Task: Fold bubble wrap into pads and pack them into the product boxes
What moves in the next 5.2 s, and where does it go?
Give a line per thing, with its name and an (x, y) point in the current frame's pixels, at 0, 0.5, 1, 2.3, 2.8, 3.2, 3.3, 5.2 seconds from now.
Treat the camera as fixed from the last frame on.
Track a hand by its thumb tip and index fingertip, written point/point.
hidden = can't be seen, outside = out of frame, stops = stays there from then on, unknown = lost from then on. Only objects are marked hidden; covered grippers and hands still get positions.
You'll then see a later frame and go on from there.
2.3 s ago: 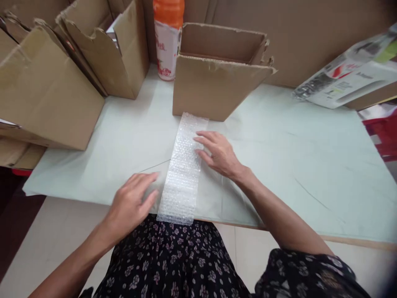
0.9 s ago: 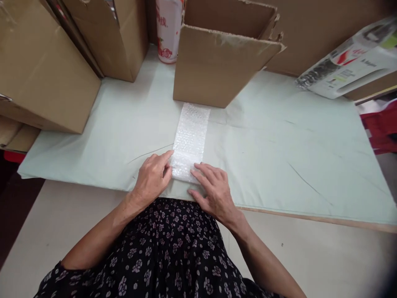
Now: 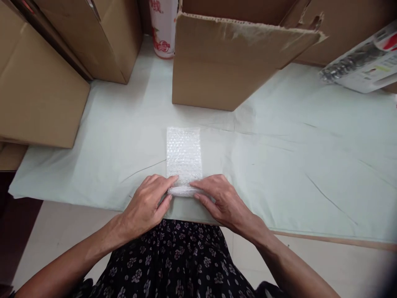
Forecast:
bubble wrap strip: (184, 163) (183, 169) (184, 163) hidden (195, 141) (211, 139) (211, 139) hidden
cardboard box with snack packets: (230, 51) (230, 51) (230, 51) (229, 117) (224, 128) (222, 119) (222, 119) outside
left hand: (169, 190)/(181, 174) (170, 186)/(179, 171) (167, 175)/(159, 151) (194, 145)/(218, 142) (178, 160)/(196, 160) (156, 160)/(146, 136) (159, 160)/(150, 138) (241, 189)/(262, 183)
right hand: (197, 189)/(190, 181) (196, 183)/(188, 174) (191, 175)/(186, 164) unknown

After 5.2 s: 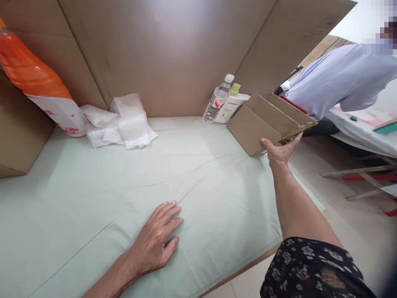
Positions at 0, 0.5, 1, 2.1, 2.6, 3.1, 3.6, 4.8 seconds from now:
cardboard box with snack packets: (270, 123) hidden hidden hidden (251, 123) stops
cardboard box with white carton: (19, 128) (19, 128) outside outside outside (102, 143) (103, 141) (83, 137)
bubble wrap strip: (133, 118) (133, 118) (133, 118) (133, 118) (133, 118) (133, 118) (143, 99) (163, 181)
left hand: (170, 238)/(184, 223) (178, 233)/(184, 218) outside unknown

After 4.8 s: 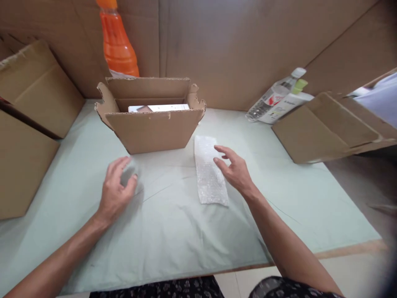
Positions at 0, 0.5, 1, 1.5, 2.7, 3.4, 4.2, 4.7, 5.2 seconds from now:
cardboard box with white carton: (154, 116) (154, 116) (147, 117) (116, 119) hidden (149, 106) stops
bubble wrap strip: (210, 170) (202, 182) (195, 192) (195, 192) (195, 192) (149, 201) (155, 213) (153, 231) (150, 213)
bubble wrap strip: hidden hidden hidden (184, 115) (207, 150) (200, 183) (200, 121) stops
left hand: (136, 174)/(133, 158) (167, 202)/(177, 194) (131, 148)/(113, 131) (120, 154)/(104, 147) unknown
right hand: (213, 158)/(210, 147) (208, 220)/(203, 205) (179, 146)/(180, 127) (193, 116)/(197, 107) (233, 171)/(223, 167) (201, 171)/(200, 166) (151, 231)/(150, 226) outside/(156, 297) (152, 292)/(155, 290)

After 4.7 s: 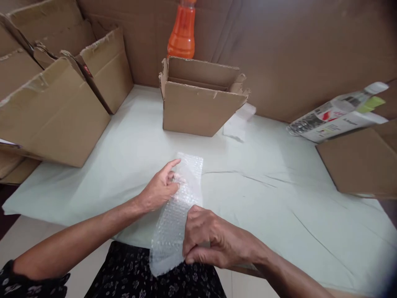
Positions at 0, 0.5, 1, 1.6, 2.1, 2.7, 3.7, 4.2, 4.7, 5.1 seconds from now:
cardboard box with white carton: (198, 98) (198, 98) (198, 98) (198, 98) (198, 98) (198, 98) (198, 98) (204, 101) (188, 159) (185, 157)
bubble wrap strip: (176, 214) (174, 197) (177, 173) (174, 174) (170, 174) (174, 181) (187, 192) (237, 185) (202, 137) (177, 146)
left hand: (181, 185)/(180, 161) (167, 162)/(176, 156) (166, 198)/(167, 174) (163, 209)/(169, 192) (163, 204)/(164, 187) (164, 203)/(168, 186) (173, 184)/(163, 157) (188, 103)/(205, 75) (136, 181)/(113, 156) (134, 176)/(89, 152)
right hand: (186, 267)/(187, 264) (180, 261)/(182, 260) (179, 183)/(180, 186) (180, 205)/(173, 202) (180, 204)/(172, 201) (181, 202)/(175, 197) (193, 192)/(188, 188) (246, 185)/(242, 177) (208, 132)/(198, 128) (130, 147)/(139, 155)

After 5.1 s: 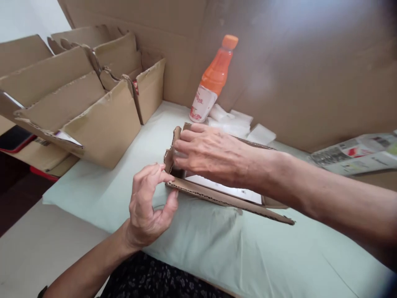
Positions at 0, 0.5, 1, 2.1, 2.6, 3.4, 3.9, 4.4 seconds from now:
cardboard box with white carton: (220, 178) (223, 170) (193, 166) hidden outside hidden hidden hidden
cardboard box with tissue packs: (90, 124) (90, 124) (90, 124) (90, 124) (90, 124) (90, 124) (88, 117) (146, 180)
bubble wrap strip: (215, 166) (181, 168) (170, 162) hidden hidden hidden hidden hidden
left hand: (173, 189)/(163, 168) (170, 186)/(150, 159) (166, 181)/(161, 171) (250, 216)/(243, 190) (249, 233)/(252, 229) (213, 234)/(226, 230) (94, 126)/(93, 101) unknown
right hand: (176, 163)/(180, 170) (196, 164)/(177, 167) (233, 204)/(237, 187) unknown

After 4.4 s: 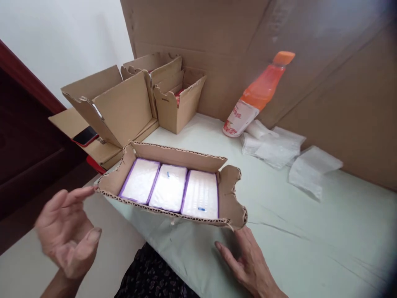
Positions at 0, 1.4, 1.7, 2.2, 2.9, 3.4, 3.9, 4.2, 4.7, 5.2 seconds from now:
cardboard box with tissue packs: (174, 189) (234, 185) (238, 185) (242, 179) (251, 190) (254, 182) (283, 184) stops
bubble wrap strip: (278, 149) (293, 149) (349, 169) (333, 229) hidden hidden hidden hidden hidden hidden
bubble wrap strip: hidden (281, 137) (281, 137) (281, 137) (281, 138) outside hidden (309, 295) (246, 235) (235, 230)
right hand: (222, 239)/(224, 214) (289, 164)/(285, 158) (358, 172)/(348, 168) (342, 223)/(319, 211) (281, 144)/(283, 140) outside outside outside/(328, 282) (233, 246)/(221, 227) (279, 258)/(278, 253)

